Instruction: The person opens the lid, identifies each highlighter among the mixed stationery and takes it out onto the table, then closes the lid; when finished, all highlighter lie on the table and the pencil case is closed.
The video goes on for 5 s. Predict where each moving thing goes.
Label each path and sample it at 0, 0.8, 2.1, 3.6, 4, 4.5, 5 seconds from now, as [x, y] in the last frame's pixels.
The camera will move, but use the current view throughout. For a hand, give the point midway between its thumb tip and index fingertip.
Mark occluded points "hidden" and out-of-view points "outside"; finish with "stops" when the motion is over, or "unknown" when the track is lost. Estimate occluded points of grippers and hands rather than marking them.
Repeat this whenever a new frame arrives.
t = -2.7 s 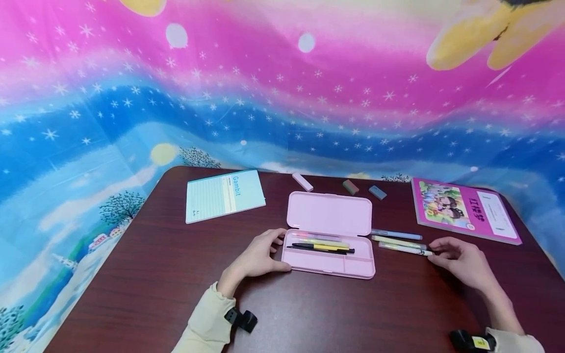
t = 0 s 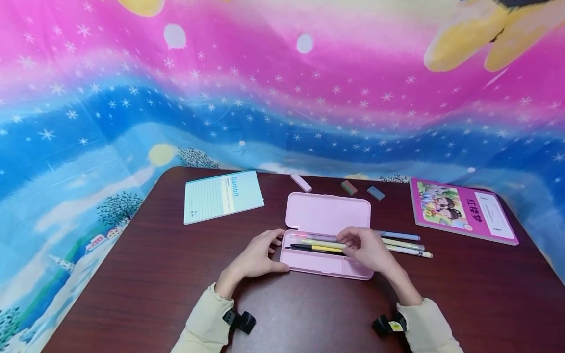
pale yellow-green pen: [320, 243] [320, 240] [355, 219] [408, 254] stops
right hand: [335, 245] [335, 238] [375, 221] [427, 255] [425, 257] stops

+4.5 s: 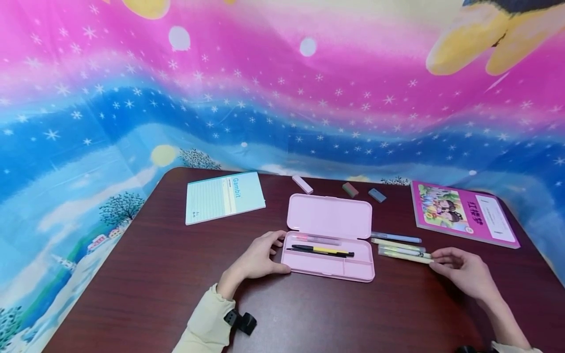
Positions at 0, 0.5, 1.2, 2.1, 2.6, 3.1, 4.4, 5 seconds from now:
yellow and black pen: [324, 251] [324, 251] [324, 251] [324, 251] [324, 251] [324, 251] [323, 246] [334, 244]
right hand: [424, 259] [424, 261] [429, 260] [376, 240] [350, 238] [339, 243] [338, 249] [351, 243]

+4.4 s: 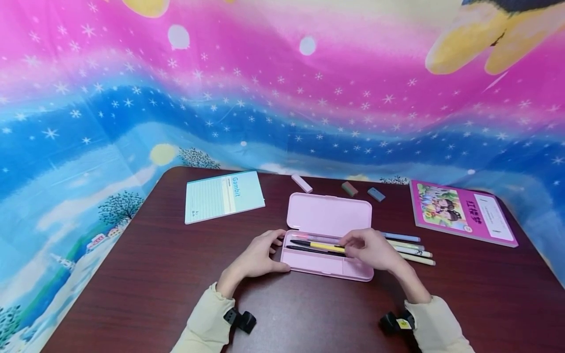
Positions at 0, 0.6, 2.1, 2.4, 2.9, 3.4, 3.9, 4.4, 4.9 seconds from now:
yellow and black pen: [322, 245] [334, 243] [394, 246] [411, 256] [412, 263] stops
right hand: [337, 248] [350, 242] [417, 247] [432, 257] [435, 265] [433, 263] [432, 264] [433, 263] [409, 242]

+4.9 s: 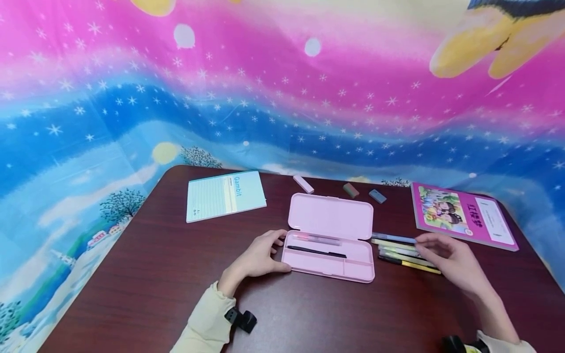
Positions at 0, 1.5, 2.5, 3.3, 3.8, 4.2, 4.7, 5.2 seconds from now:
black pen: [317, 252] [317, 252] [317, 252] [318, 252] [317, 252] [321, 245] [334, 231] [362, 232]
right hand: [411, 244] [330, 247] [328, 257] [328, 256] [327, 254] [333, 247] [349, 232] [382, 232]

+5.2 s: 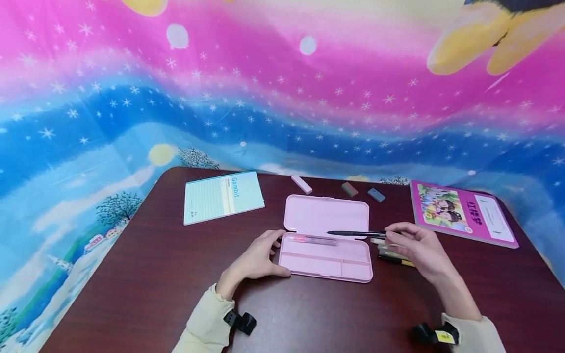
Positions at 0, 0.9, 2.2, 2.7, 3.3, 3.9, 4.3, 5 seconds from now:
black pen: [360, 233] [413, 261] [419, 269] stops
right hand: [382, 231] [437, 265] [439, 275] [443, 269] [381, 238] [329, 242] [325, 243] [326, 254]

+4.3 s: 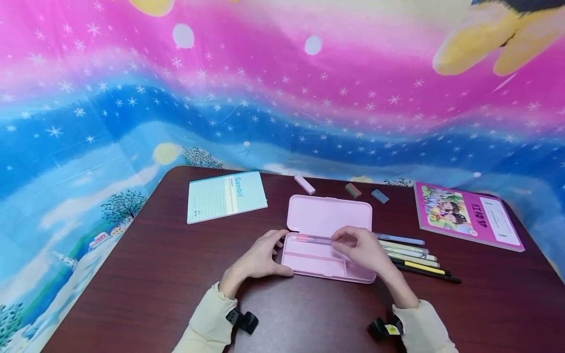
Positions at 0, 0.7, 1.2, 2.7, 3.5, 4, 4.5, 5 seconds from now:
pink translucent pen: [316, 239] [316, 251] [313, 254] [337, 231] [383, 244] [408, 260] [415, 272] [419, 275]
right hand: [328, 243] [328, 255] [329, 257] [354, 233] [401, 248] [433, 267] [440, 277] [440, 281]

